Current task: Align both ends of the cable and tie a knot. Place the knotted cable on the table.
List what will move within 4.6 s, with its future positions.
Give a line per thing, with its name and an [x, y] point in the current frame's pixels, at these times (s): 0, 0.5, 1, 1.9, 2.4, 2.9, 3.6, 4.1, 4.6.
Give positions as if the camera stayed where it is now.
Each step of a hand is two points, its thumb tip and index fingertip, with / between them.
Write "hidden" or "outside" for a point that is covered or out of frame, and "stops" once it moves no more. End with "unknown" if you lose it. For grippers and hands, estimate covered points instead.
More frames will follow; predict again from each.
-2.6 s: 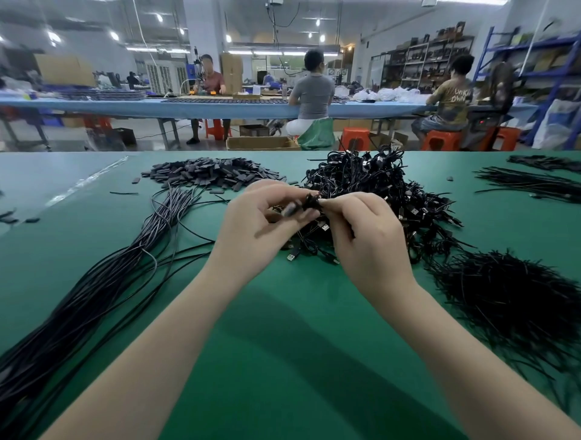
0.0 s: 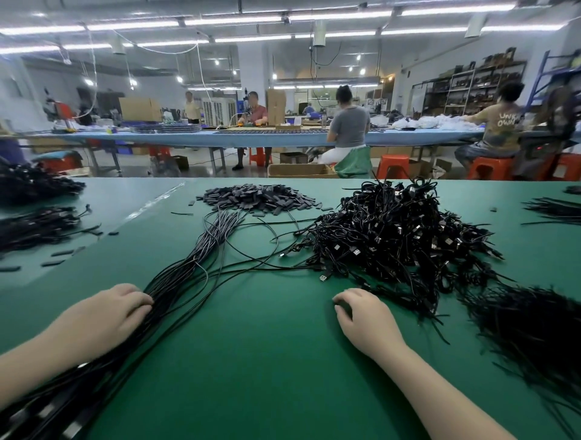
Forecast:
black USB cable: hidden hidden [331, 136] [335, 224] [314, 233] [341, 222] [313, 206] [323, 223] [317, 227]
right hand: [338, 301]/[333, 296] [337, 302]/[332, 297] [333, 215]/[361, 167] [335, 229]/[323, 247] [309, 236]/[296, 267] [352, 216]/[342, 239] [327, 238]/[315, 254] [333, 221]/[324, 241] [340, 218]/[325, 228]

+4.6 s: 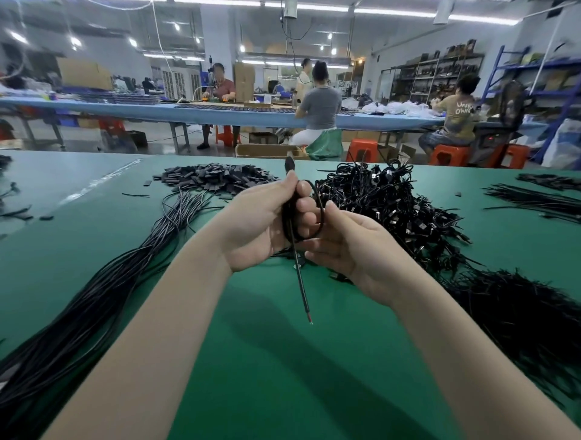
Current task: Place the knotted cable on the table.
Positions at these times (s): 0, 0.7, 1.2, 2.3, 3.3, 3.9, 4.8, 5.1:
black USB cable: [294, 214] [307, 220] [316, 232] [327, 314] [306, 195] [313, 204] [375, 270] [315, 187]
black twist tie: hidden hidden hidden hidden hidden [458, 218] [367, 262] [323, 209]
left hand: [299, 172]/[308, 192] [316, 187]/[329, 214] [323, 208]/[333, 234] [297, 316]/[294, 322] [308, 200]/[304, 225] [320, 213]/[313, 235] [364, 279]/[338, 293] [307, 188]/[312, 213]
right hand: [320, 203]/[303, 215] [287, 234]/[300, 247] [301, 236]/[295, 240] [313, 318]/[334, 334] [527, 290]/[533, 285] [457, 224]/[456, 221] [357, 248]/[374, 229] [320, 200]/[353, 206]

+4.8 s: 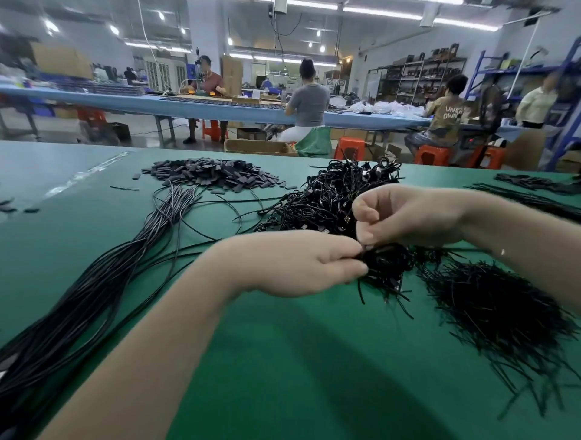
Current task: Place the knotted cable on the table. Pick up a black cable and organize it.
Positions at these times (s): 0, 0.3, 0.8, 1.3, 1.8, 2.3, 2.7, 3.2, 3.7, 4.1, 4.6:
black USB cable: [372, 256] [315, 179] [311, 183] [313, 192] [314, 196] [321, 195] [319, 204] [319, 183] [322, 198] [310, 190] [319, 194]
black twist tie: [365, 249] [322, 200] [309, 194] [309, 205] [312, 201] [315, 198] [318, 196] [321, 192] [320, 190] [320, 188] hidden
left hand: [362, 264]/[337, 277] [307, 180]/[311, 204] [302, 178]/[306, 191] [304, 182]/[305, 199] [311, 184]/[320, 221] [317, 182]/[331, 198] [309, 218]/[328, 193] [318, 184]/[316, 184] [310, 203]/[331, 180] [317, 177]/[304, 167] [306, 207]/[328, 173]
right hand: [355, 235]/[371, 217] [319, 192]/[351, 197] [313, 192]/[308, 202] [310, 202]/[309, 206] [323, 208]/[325, 210] [324, 199]/[325, 205] [332, 198]/[330, 201] [323, 194]/[319, 193] [337, 187]/[334, 186] [332, 187]/[328, 190] [334, 189]/[331, 182]

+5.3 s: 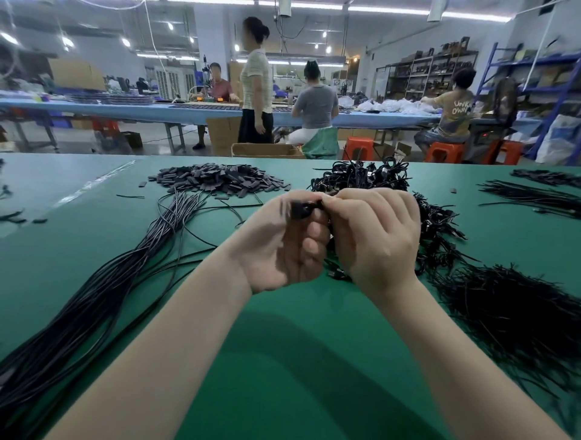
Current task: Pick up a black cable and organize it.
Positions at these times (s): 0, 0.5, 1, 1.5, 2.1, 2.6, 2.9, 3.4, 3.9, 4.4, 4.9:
black USB cable: hidden hidden hidden [60, 269] [302, 180] [332, 199] [305, 193] [276, 238] [251, 190] [261, 174] [282, 189]
left hand: [334, 197]/[320, 218] [87, 262]/[90, 270] [70, 304]/[57, 312] [47, 273]/[41, 290] [317, 178]/[324, 194] [244, 191]/[253, 181] [285, 173]/[272, 157] [264, 150]/[270, 211] [241, 114]/[286, 125] [248, 120]/[298, 124] [277, 146]/[316, 157]
right hand: [336, 195]/[331, 199] [342, 216]/[343, 204] [311, 289]/[303, 287] [311, 290]/[302, 287] [305, 170]/[298, 177] [401, 180]/[412, 206] [300, 210]/[282, 236] [327, 215]/[339, 245] [294, 257]/[297, 287] [298, 243]/[286, 261] [292, 224]/[284, 249]

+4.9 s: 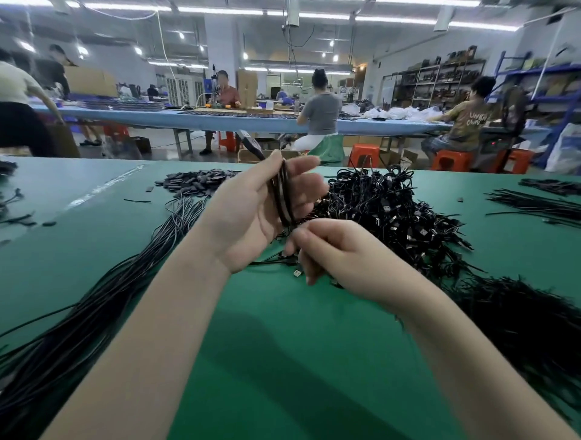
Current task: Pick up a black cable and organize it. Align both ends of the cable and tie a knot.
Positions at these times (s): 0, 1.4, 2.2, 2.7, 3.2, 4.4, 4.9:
black USB cable: [284, 197] [319, 225] [330, 313] [284, 204] [282, 209] [329, 254] [380, 278]
black twist tie: hidden hidden hidden hidden hidden [335, 257] [369, 271]
left hand: [280, 155]/[319, 166] [326, 210]/[334, 225] [313, 316]/[302, 319] [278, 205]/[277, 231] [278, 205]/[275, 229] [329, 254]/[307, 262] [376, 289]/[355, 309]
right hand: [294, 232]/[285, 257] [313, 226]/[307, 243] [375, 301]/[357, 289] [506, 297]/[508, 305] [490, 305]/[493, 300] [340, 260]/[333, 249] [360, 259]/[369, 240]

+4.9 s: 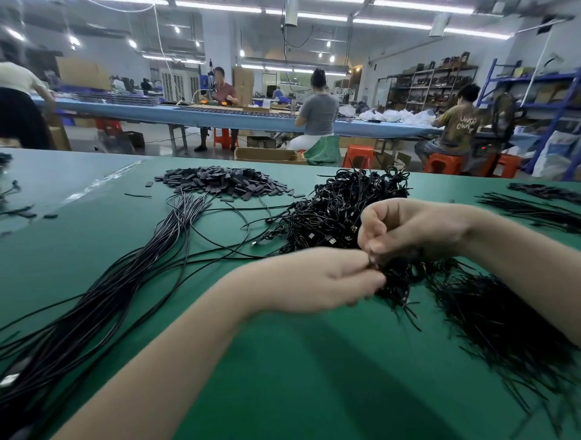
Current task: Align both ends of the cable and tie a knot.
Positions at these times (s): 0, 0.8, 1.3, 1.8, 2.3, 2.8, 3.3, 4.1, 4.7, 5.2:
black USB cable: [383, 266] [312, 225] [316, 218] [313, 216] [321, 221] [323, 214] [311, 208] [311, 206] [310, 206] [316, 210]
black twist tie: [373, 259] [314, 231] hidden hidden hidden hidden [315, 221] [319, 213] [318, 211] [320, 216]
left hand: [380, 277]/[360, 294] [310, 215]/[313, 222] [312, 214]/[310, 221] [309, 210]/[311, 216] [317, 205]/[304, 239] [314, 232]/[320, 231] [313, 217]/[319, 192] [316, 208]/[322, 191] [315, 211]/[325, 195] [321, 213]/[320, 195]
right hand: [365, 249]/[375, 231] [314, 226]/[315, 227] [315, 223]/[312, 227] [317, 221]/[312, 224] [334, 217]/[332, 227] [321, 223]/[322, 232] [316, 223]/[311, 232] [319, 211]/[318, 228] [316, 208]/[322, 228] [315, 222]/[318, 223]

